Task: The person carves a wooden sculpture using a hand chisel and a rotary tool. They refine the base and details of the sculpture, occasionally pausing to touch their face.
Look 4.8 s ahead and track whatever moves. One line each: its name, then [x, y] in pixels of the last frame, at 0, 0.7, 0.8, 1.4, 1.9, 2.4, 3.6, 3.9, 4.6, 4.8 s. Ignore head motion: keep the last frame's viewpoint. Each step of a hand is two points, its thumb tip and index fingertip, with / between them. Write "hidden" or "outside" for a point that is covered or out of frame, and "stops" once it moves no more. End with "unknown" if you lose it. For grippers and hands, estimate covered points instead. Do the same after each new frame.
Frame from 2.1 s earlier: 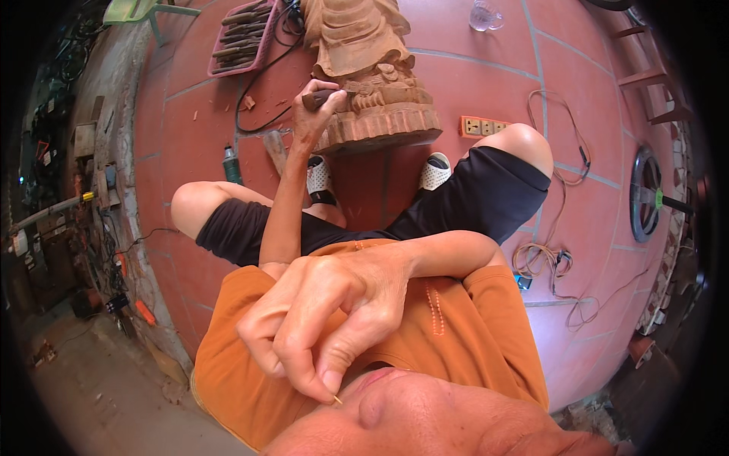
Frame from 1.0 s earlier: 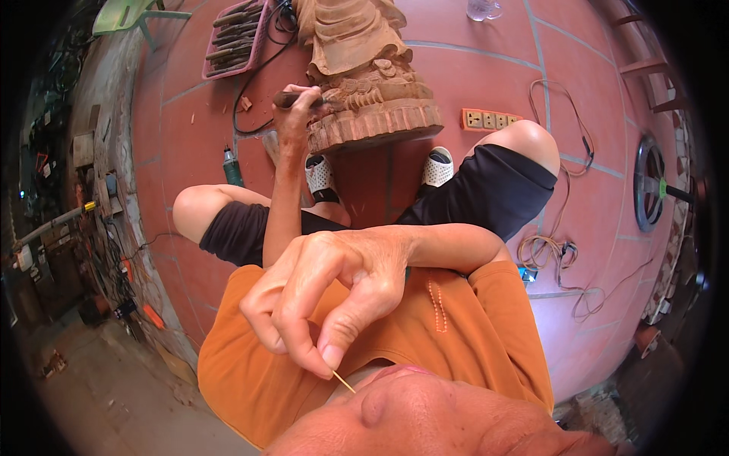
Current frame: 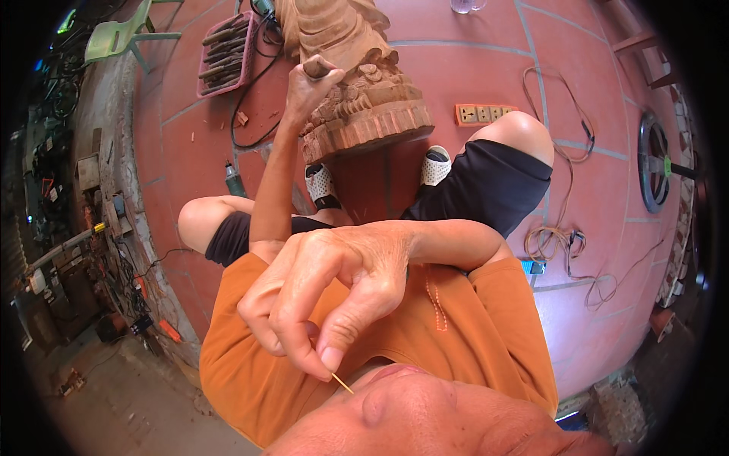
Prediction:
wooden toothpick: [343, 383] [339, 374] [342, 375] [342, 385] [337, 375] [317, 401] hidden hidden hidden hidden
right hand: [343, 385]/[330, 369] [339, 378]/[333, 365] [339, 380]/[333, 366] [347, 398]/[337, 383] [346, 390]/[339, 376] [341, 420]/[322, 404] [329, 395]/[329, 393] [339, 412]/[341, 391] [333, 406]/[327, 390] [341, 412]/[336, 390]

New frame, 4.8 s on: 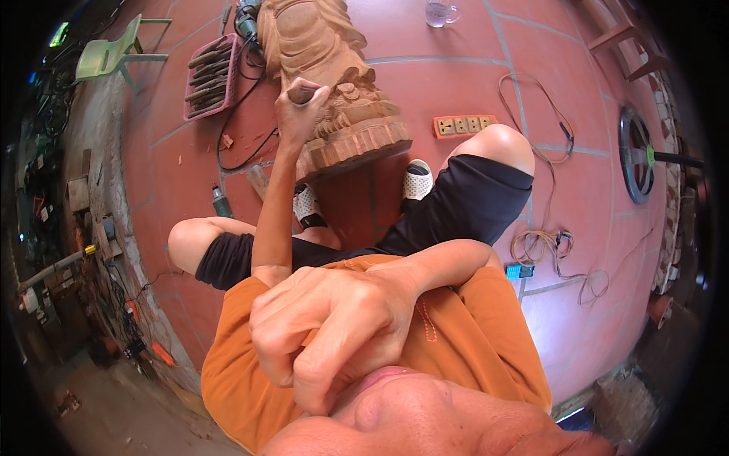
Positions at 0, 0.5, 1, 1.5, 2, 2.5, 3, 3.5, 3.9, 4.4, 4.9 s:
wood chisel with dark handle: [305, 95] [324, 106] [314, 103] [314, 106] [318, 99] [330, 102] [332, 91] [322, 100] [316, 97] [267, 119] [313, 112]
left hand: [326, 89]/[321, 90] [343, 97]/[337, 98] [335, 91]/[333, 94] [334, 92]/[332, 97] [341, 91]/[336, 95] [350, 93]/[341, 100] [350, 86]/[342, 92] [342, 90]/[338, 97] [335, 88]/[333, 94] [280, 101]/[281, 106] [334, 105]/[311, 96]
right hand: [328, 417]/[323, 396] [329, 427]/[322, 404] [324, 411]/[323, 404] [328, 418]/[325, 404] [329, 339]/[261, 322] [407, 59]/[404, 54] [389, 94]/[383, 87] [390, 95]/[385, 89] [390, 95]/[386, 89] [388, 79]/[385, 74] [314, 120]/[309, 99]

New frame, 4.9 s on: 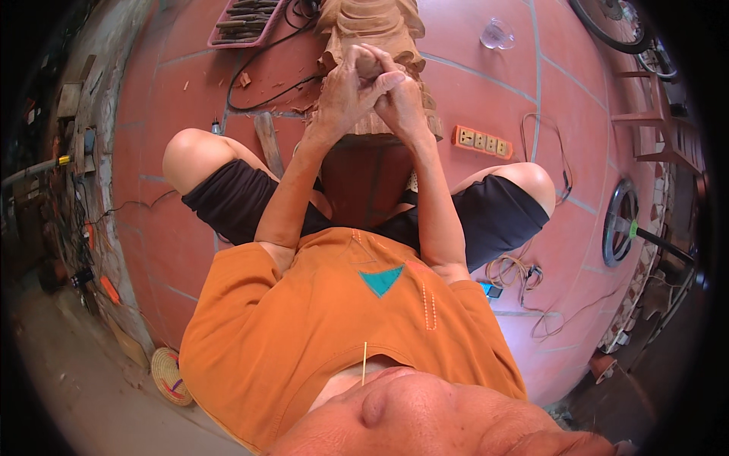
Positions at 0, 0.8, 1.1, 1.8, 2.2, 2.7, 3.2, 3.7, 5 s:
wood chisel with dark handle: [368, 75] [409, 63] [405, 65] [469, 81] [474, 87] [495, 128] [476, 171] [458, 173] [456, 174]
green corded rotary tool: [216, 129] hidden hidden hidden hidden [219, 154] [221, 146] [214, 148] hidden
left hand: [393, 77]/[372, 60] [125, 103]/[125, 96] [215, 153]/[214, 148] [246, 170]/[245, 168] [244, 172]/[243, 171] [221, 180]/[218, 180] [224, 156]/[212, 156] [225, 154]/[212, 152] [229, 154]/[223, 155]
right hand: [365, 83]/[369, 62] [398, 54]/[401, 52] [396, 57]/[398, 54] [469, 67]/[471, 67] [475, 73]/[478, 73] [492, 110]/[495, 116] [466, 160]/[474, 167] [458, 178]/[461, 170] [464, 174]/[465, 167]

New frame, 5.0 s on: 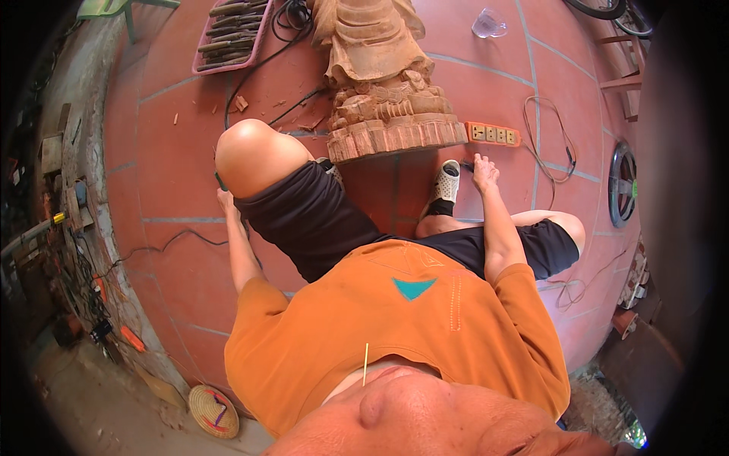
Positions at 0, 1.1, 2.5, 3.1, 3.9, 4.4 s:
green corded rotary tool: hidden [202, 174] [346, 176] [338, 181] stops
left hand: [236, 184]/[229, 185] [228, 215]/[199, 182] [289, 233]/[276, 205] [309, 228]/[294, 200] [317, 230]/[302, 204] [310, 235]/[313, 206]
right hand: [477, 166]/[476, 159] [309, 150]/[291, 133] [373, 147]/[343, 144] [360, 153]/[335, 152] [355, 155]/[331, 160] [349, 160]/[330, 164]

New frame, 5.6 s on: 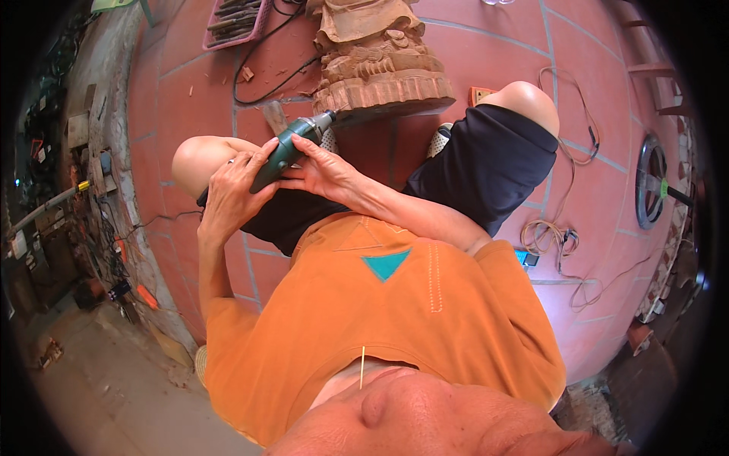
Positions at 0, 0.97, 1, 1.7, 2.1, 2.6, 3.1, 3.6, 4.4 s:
green corded rotary tool: [289, 148] [282, 146] [282, 146] [283, 142] [283, 142] [283, 140] [282, 135] [281, 133] [283, 129]
left hand: [271, 184]/[275, 138] [257, 180]/[269, 134] [257, 179]/[269, 134] [259, 173]/[270, 129] [261, 173]/[272, 129] [262, 172]/[271, 127] [263, 168]/[271, 123] stops
right hand: [297, 136]/[280, 143] [292, 139]/[276, 141] [292, 139]/[276, 141] [292, 134]/[277, 137] [291, 134]/[276, 137] [291, 132]/[276, 135] [290, 128]/[276, 130] [290, 126]/[276, 129] [289, 122]/[277, 126]

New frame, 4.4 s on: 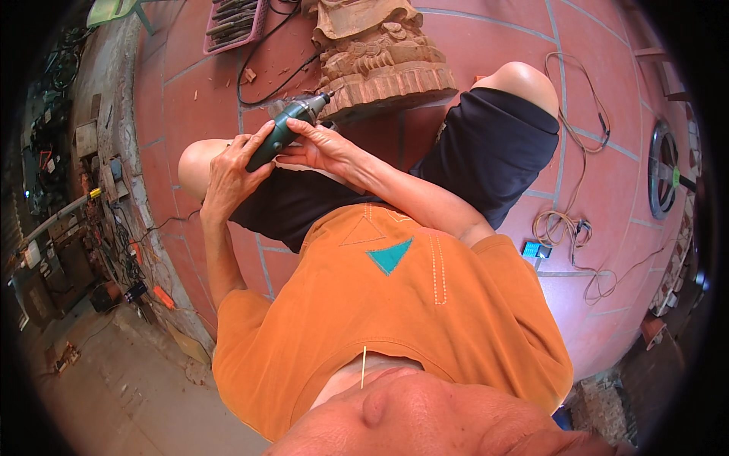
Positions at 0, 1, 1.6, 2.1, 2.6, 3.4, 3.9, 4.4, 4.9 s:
green corded rotary tool: [285, 129] [288, 143] [287, 144] [287, 136] [288, 131] [290, 142] [290, 139] [293, 128] [293, 133]
left hand: [268, 165]/[271, 122] [271, 179]/[276, 133] [270, 180]/[275, 135] [268, 172]/[271, 127] [272, 167]/[274, 123] [272, 180]/[277, 133] [271, 177]/[276, 131] [274, 165]/[278, 119] [276, 170]/[280, 124]
right hand: [291, 122]/[280, 126] [293, 136]/[283, 138] [294, 138]/[281, 141] [293, 127]/[280, 132] [293, 122]/[282, 128] [295, 135]/[282, 140] [295, 132]/[284, 137] [299, 119]/[287, 125] [298, 125]/[287, 129]

